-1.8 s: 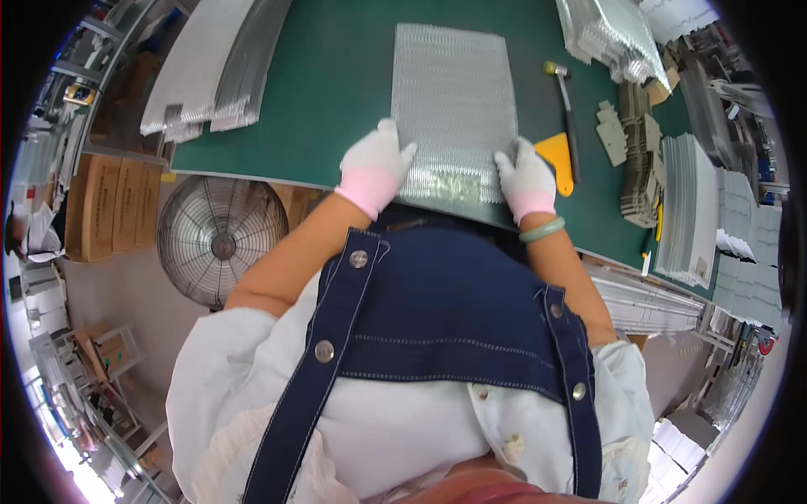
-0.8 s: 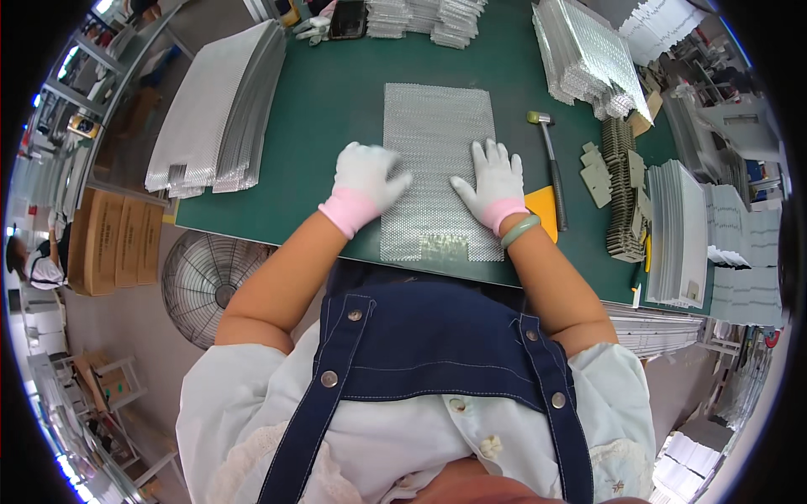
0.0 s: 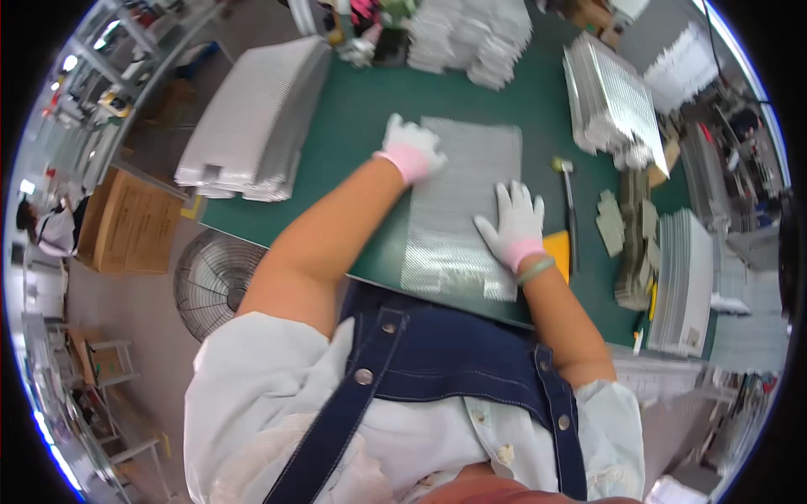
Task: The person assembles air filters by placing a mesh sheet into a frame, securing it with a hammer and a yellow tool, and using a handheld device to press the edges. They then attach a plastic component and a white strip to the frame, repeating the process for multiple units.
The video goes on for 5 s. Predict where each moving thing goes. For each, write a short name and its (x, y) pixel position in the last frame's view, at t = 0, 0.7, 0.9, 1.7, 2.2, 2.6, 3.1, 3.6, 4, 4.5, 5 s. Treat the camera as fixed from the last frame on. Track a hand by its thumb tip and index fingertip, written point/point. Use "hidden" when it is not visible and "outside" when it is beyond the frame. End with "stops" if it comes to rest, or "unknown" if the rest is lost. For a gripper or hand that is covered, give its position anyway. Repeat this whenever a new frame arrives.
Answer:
left hand: (439, 160)/(430, 148) (459, 251)/(453, 202) (461, 251)/(456, 203) (449, 247)/(449, 199) (447, 251)/(448, 203) (436, 250)/(444, 201) unknown
right hand: (480, 219)/(505, 184) (480, 186)/(507, 156) (479, 187)/(504, 158) (491, 159)/(509, 137) (604, 114)/(616, 119) (671, 94)/(685, 104) (623, 115)/(631, 122) (654, 152)/(658, 153) (642, 150)/(645, 152) (648, 166)/(651, 162) (678, 136)/(688, 137)

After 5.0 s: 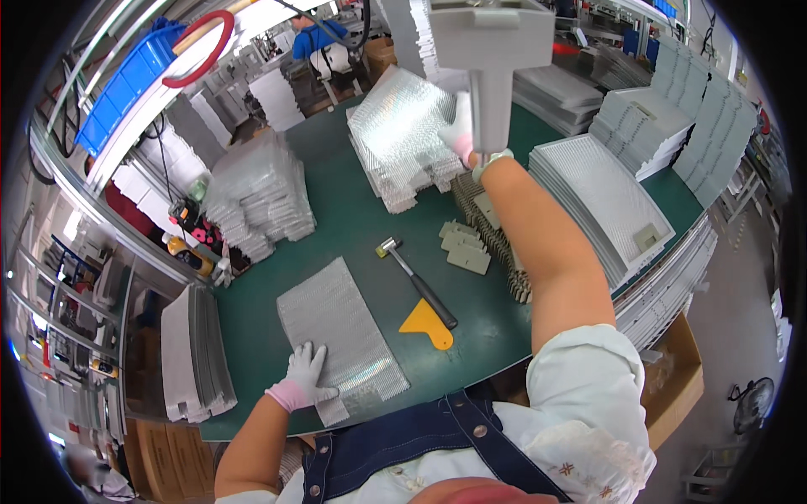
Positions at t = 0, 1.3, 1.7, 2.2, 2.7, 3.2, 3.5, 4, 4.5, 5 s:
notched silver mesh sheet: (406, 129) (403, 148) (296, 203) (305, 305) (306, 306) (298, 304) (293, 281) (296, 295) (329, 335) (329, 365)
left hand: (334, 395)/(319, 346) (340, 391)/(326, 344) (334, 391)/(324, 345) (318, 362)/(301, 339) (264, 373)/(269, 355) (261, 374)/(269, 357) (257, 372)/(260, 353) (268, 389)/(273, 373) (297, 403)/(299, 391) (287, 426)/(288, 403)
right hand: (447, 115)/(457, 102) (448, 125)/(438, 121) (419, 237)/(398, 225) (424, 368)/(408, 345) (480, 329)/(505, 267) (605, 353)/(590, 289) (701, 377)/(680, 398) (506, 308)/(472, 255) (415, 386)/(406, 366) (412, 394)/(402, 371)

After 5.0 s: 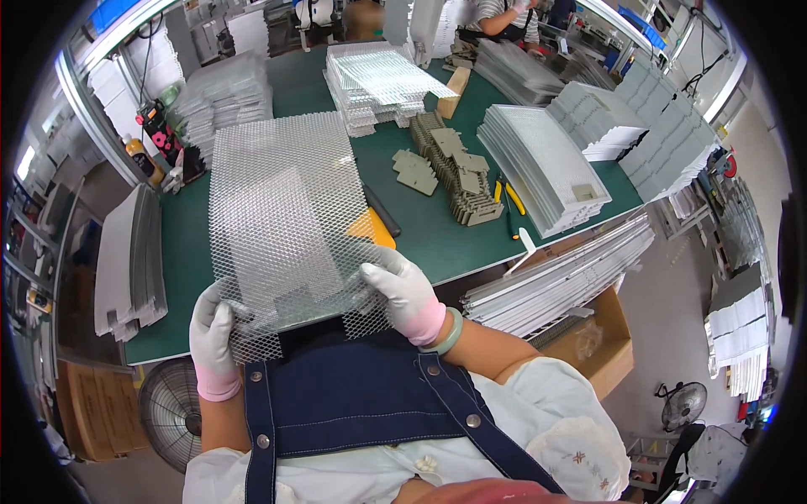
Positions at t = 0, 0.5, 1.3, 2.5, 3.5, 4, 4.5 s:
notched silver mesh sheet: (288, 220) (291, 248) (293, 211) (280, 217) (285, 221) (266, 224) (201, 225)
left hand: (225, 303)/(228, 282) (211, 310)/(229, 279) (237, 309)/(230, 279) (265, 313)/(244, 295) (258, 316)/(239, 300) (237, 313)/(226, 300) (194, 339)/(181, 326)
right hand: (363, 266)/(353, 250) (367, 260)/(357, 241) (367, 265)/(368, 236) (369, 268)/(364, 239) (359, 278)/(360, 247) (353, 244)/(356, 221) (320, 90)/(325, 100)

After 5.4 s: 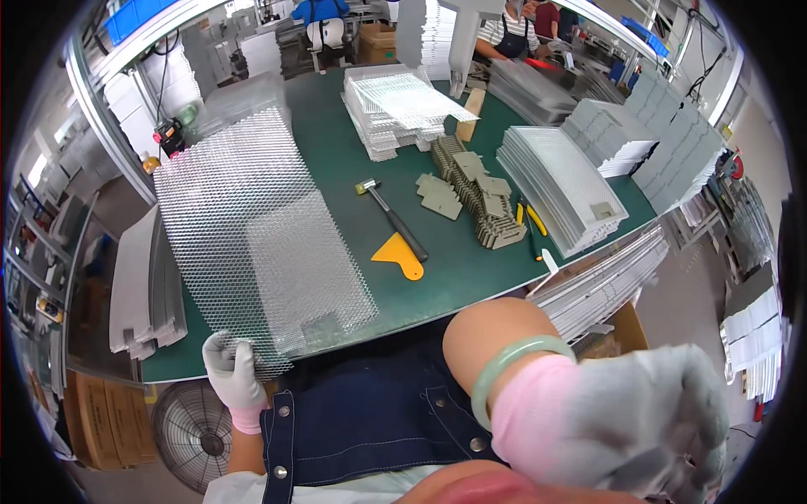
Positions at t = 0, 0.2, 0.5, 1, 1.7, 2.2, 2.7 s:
notched silver mesh sheet: (255, 237) (251, 234) (254, 226) (308, 253) (311, 268) (311, 268) (302, 266)
left hand: (241, 344)/(228, 330) (238, 344)/(225, 331) (242, 344)/(229, 329) (272, 308)/(248, 303) (287, 313)/(265, 313) (287, 314)/(262, 314) (286, 319)/(264, 319)

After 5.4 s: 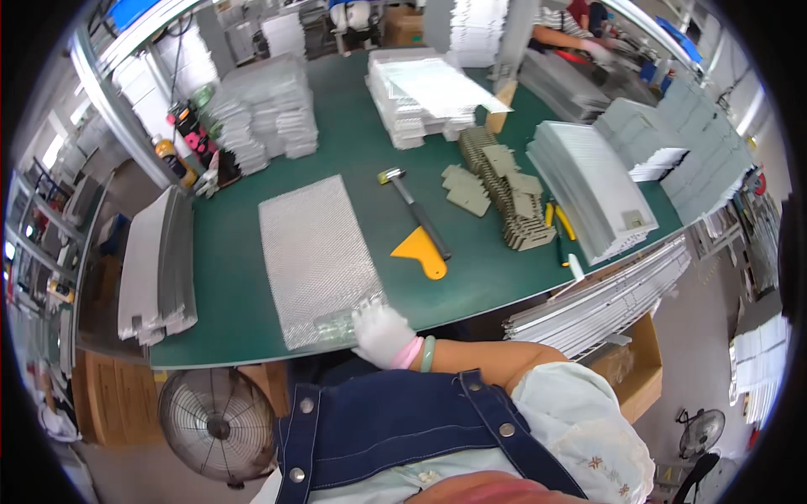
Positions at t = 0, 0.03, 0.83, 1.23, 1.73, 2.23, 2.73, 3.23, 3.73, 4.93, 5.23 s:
left hand: (303, 385)/(281, 366) (302, 386)/(281, 367) (313, 402)/(296, 389) (308, 375)/(297, 363) (312, 371)/(304, 361) (309, 372)/(304, 364) (303, 387)/(303, 380) (299, 452)/(300, 451) (315, 285)/(294, 257) (288, 248)/(261, 233) (293, 253)/(281, 233)
right hand: (358, 349)/(358, 312) (359, 351)/(359, 312) (362, 349)/(360, 312) (358, 348)/(358, 318) (358, 350)/(357, 311) (360, 346)/(360, 308) (361, 346)/(361, 308) (366, 340)/(363, 304) (359, 348)/(361, 307) (363, 296)/(374, 255) (365, 298)/(374, 256)

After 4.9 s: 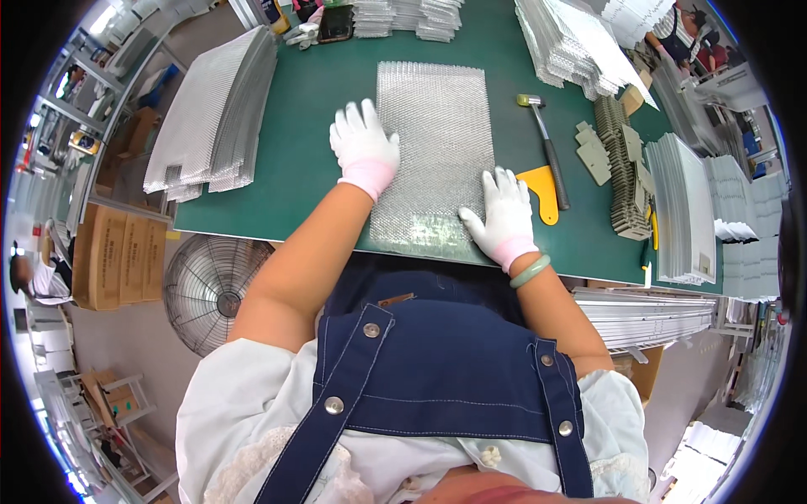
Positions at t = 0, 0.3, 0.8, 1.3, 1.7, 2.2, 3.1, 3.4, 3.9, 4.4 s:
notched silver mesh sheet: (434, 154) (434, 154) (434, 154) (434, 154) (437, 154) (442, 200) (440, 193) stops
gray-green plastic latch plate: (595, 161) (595, 161) (595, 161) (595, 161) (586, 160) (598, 186) (441, 275) stops
left hand: (391, 129)/(365, 102) (394, 136)/(384, 111) (406, 191)/(404, 156) (396, 213)/(391, 177) (401, 217)/(397, 179) (396, 252)/(375, 215) (407, 254)/(416, 251) (406, 254)/(417, 256) (422, 270)/(430, 273) (415, 266)/(423, 272)
right hand: (465, 209)/(491, 171) (465, 212)/(490, 172) (462, 200)/(487, 162) (552, 143)/(562, 137) (574, 172)/(583, 154) (588, 183)/(610, 170) (450, 282)/(444, 267) (447, 284)/(441, 268) (446, 279)/(438, 266) (478, 260)/(462, 258)

